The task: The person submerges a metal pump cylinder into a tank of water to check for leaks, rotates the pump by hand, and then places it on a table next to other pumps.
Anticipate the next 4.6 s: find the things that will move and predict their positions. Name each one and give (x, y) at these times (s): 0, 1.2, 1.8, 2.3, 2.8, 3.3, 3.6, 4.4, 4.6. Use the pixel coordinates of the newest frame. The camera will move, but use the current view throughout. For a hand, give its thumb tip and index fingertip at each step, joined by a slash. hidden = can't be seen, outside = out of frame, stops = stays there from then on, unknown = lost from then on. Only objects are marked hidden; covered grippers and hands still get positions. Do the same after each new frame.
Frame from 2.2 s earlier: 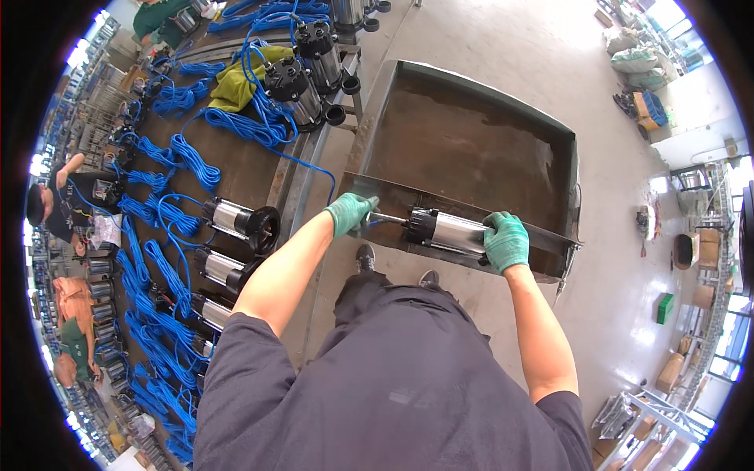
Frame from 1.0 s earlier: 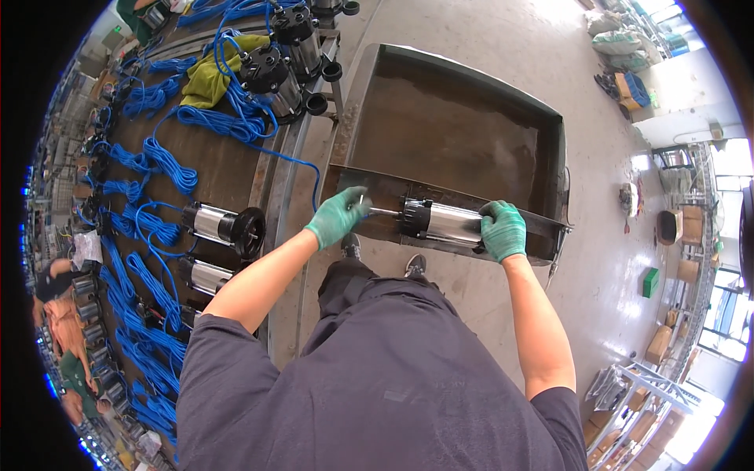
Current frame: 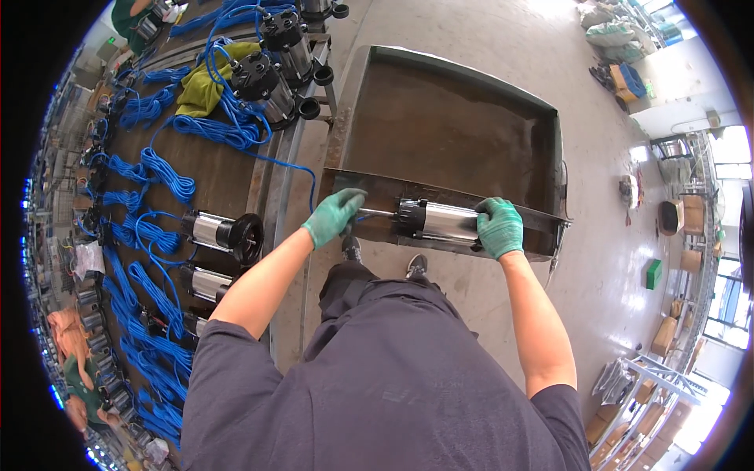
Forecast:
steel pump with blue cable: (448, 223) (443, 223) (436, 221) (432, 219) (434, 219) (436, 219) (438, 216) (418, 213) (423, 215)
metal T-handle socket wrench: (371, 212) (344, 185) stops
metal tube air fitting: hidden (490, 234) (483, 234) (488, 232) (485, 232) (486, 232) (487, 229) (486, 233) (511, 230)
left hand: (363, 203)/(365, 206) (404, 236)/(398, 206) (401, 236)/(390, 205) (398, 236)/(387, 205) unknown
right hand: (482, 213)/(480, 210) (495, 232)/(493, 245) (492, 243)/(494, 239) (497, 228)/(488, 230) (491, 242)/(482, 225) (492, 232)/(488, 220) (499, 221)/(491, 216) (492, 238)/(488, 230) (523, 237)/(522, 227)

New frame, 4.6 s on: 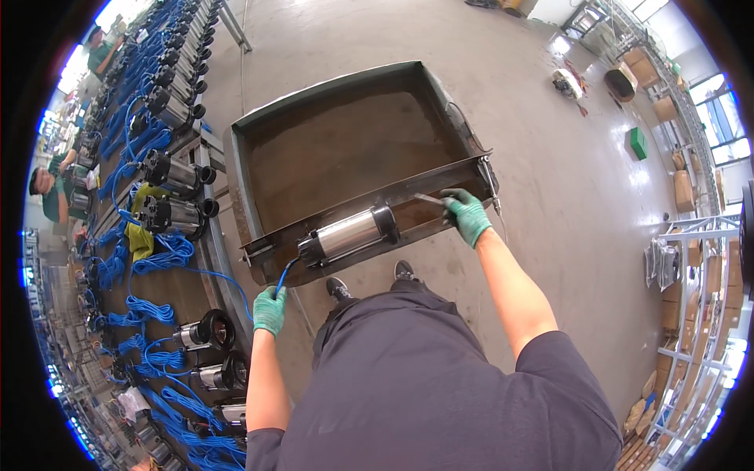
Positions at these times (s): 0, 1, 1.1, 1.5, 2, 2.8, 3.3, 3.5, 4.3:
steel pump with blue cable: (349, 234) (393, 210) (391, 210) (394, 208) (345, 234) (397, 209) (393, 209) (367, 217) (299, 248)
left hand: (283, 289)/(277, 288) (329, 230)/(327, 220) (329, 233)/(327, 223) (332, 236)/(329, 225) (247, 269)/(244, 271) (314, 230)/(311, 224) (311, 228)/(304, 224) (265, 239)/(257, 238) (213, 261)/(216, 261)
right hand: (447, 199)/(443, 190) (427, 207)/(428, 204) (425, 207)/(425, 204) (425, 206)/(426, 205) (402, 210)/(394, 197) (424, 208)/(418, 199) (422, 207)/(416, 195) (422, 208)/(413, 199) (319, 248)/(315, 228)

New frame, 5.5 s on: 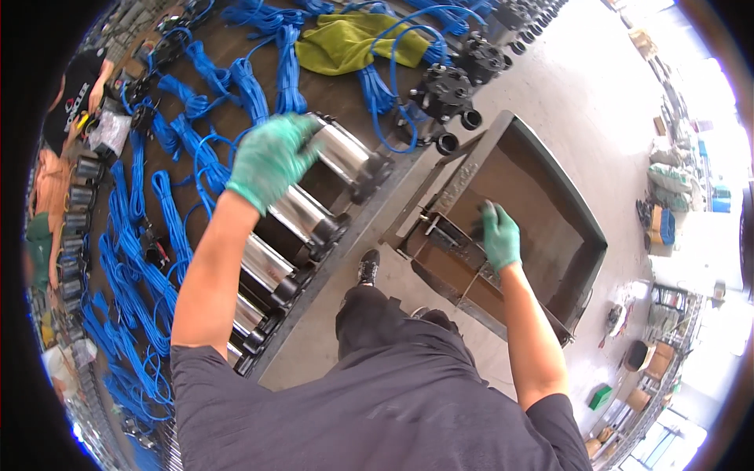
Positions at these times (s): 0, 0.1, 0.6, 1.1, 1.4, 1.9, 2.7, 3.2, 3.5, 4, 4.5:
metal water tank cart: (512, 224) (512, 224) (502, 234) (506, 228) (511, 214) (528, 183) (538, 158) (537, 160) (535, 160) (546, 156) (546, 158)
left hand: (318, 144)/(317, 125) (376, 189)/(375, 173) (487, 209)/(466, 212) (485, 190)/(464, 195) (499, 169)/(477, 172) (522, 135)/(501, 134) (538, 112)/(522, 113) (538, 109)/(523, 111) (537, 109)/(522, 111) (552, 103)/(547, 102) (403, 39)/(405, 66)
right hand: (486, 206)/(479, 209) (522, 237)/(515, 239) (559, 297)/(556, 297) (567, 285)/(563, 290) (575, 265)/(571, 273) (597, 226)/(591, 236) (607, 200)/(602, 209) (606, 198)/(601, 208) (603, 199)/(598, 207) (606, 198)/(601, 202) (577, 212)/(568, 219)

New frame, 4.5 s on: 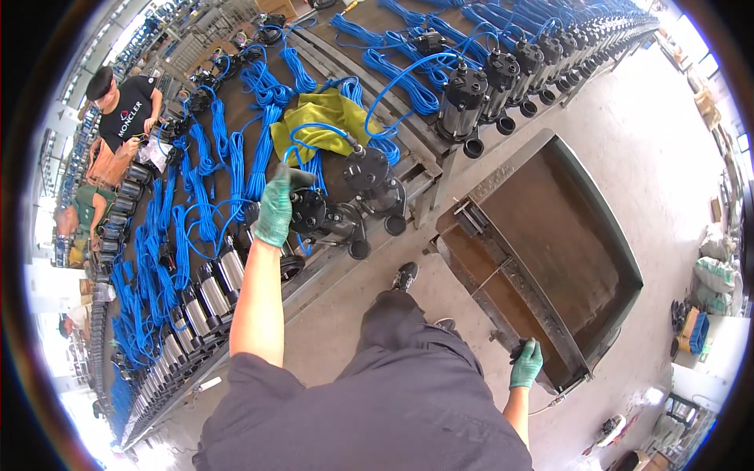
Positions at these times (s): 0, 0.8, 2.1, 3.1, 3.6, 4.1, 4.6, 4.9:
steel pump with blue cable: (320, 218) (497, 331) (512, 295) (492, 276) stops
metal tube air fitting: hidden hidden hidden (549, 361) (533, 337) stops
left hand: (278, 166)/(295, 184) (499, 319)/(492, 328) (486, 289)/(481, 261) (480, 276)/(474, 252) stops
right hand: (532, 339)/(520, 344) (514, 341)/(519, 321) (544, 318)/(551, 319) (550, 377)/(551, 370) (539, 346)/(535, 340) (539, 342)/(532, 337) (547, 338)/(532, 336) (548, 334)/(533, 333)

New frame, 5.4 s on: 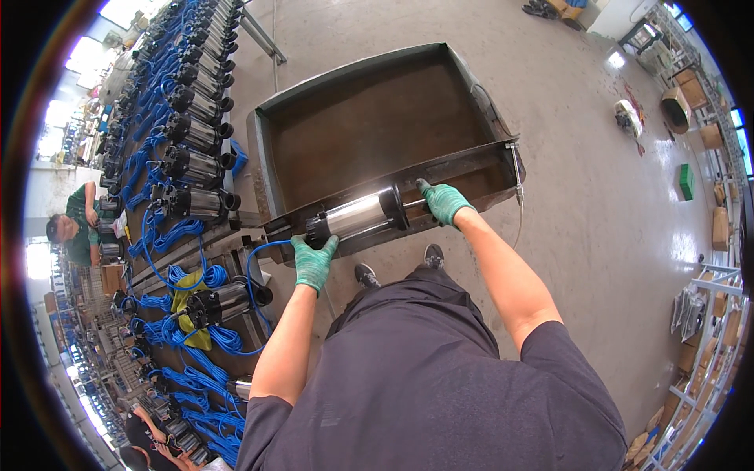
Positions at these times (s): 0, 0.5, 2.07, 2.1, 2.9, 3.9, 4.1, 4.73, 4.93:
metal air nozzle with hose: (516, 170) (516, 170) (516, 170) (516, 170) (516, 170) (516, 170) (519, 173) (483, 200) (470, 223)
right hand: (418, 187)/(426, 203) (427, 189)/(425, 205) (425, 190)/(431, 206) (426, 192)/(430, 202) (429, 204)/(425, 192) (462, 188)/(472, 172) (511, 185)/(529, 181) (468, 181)/(469, 172) (458, 193)/(456, 193)

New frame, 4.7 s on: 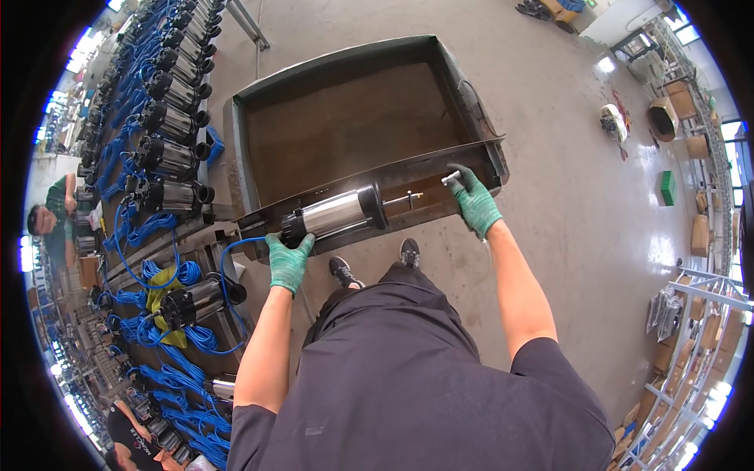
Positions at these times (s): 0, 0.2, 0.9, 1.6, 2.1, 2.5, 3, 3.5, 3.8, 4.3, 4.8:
steel pump with blue cable: (333, 214) (333, 214) (333, 215) (332, 215) (333, 215) (343, 213) (346, 211) stops
metal T-handle socket wrench: (251, 226) (251, 226) (251, 226) (251, 226) (251, 226) (250, 227) (249, 229) (248, 230) (270, 235) (272, 236) (282, 235)
metal air nozzle with hose: (464, 200) (450, 224) (438, 220) (445, 215) (499, 174) (490, 170) stops
left hand: (311, 237)/(285, 232) (311, 236)/(285, 231) (311, 237)/(284, 234) (308, 237)/(286, 232) (312, 236)/(287, 233) (268, 238)/(264, 228) (242, 236)/(233, 229) (252, 229)/(251, 220) (262, 229)/(265, 228) (259, 224)/(275, 230) (281, 243)/(278, 228)
right hand: (449, 180)/(450, 170) (438, 192)/(436, 191) (423, 184)/(416, 192) (437, 186)/(433, 181) (492, 147)/(498, 148) (429, 142)/(437, 134) (348, 175)/(356, 172) (353, 170)/(361, 169) stops

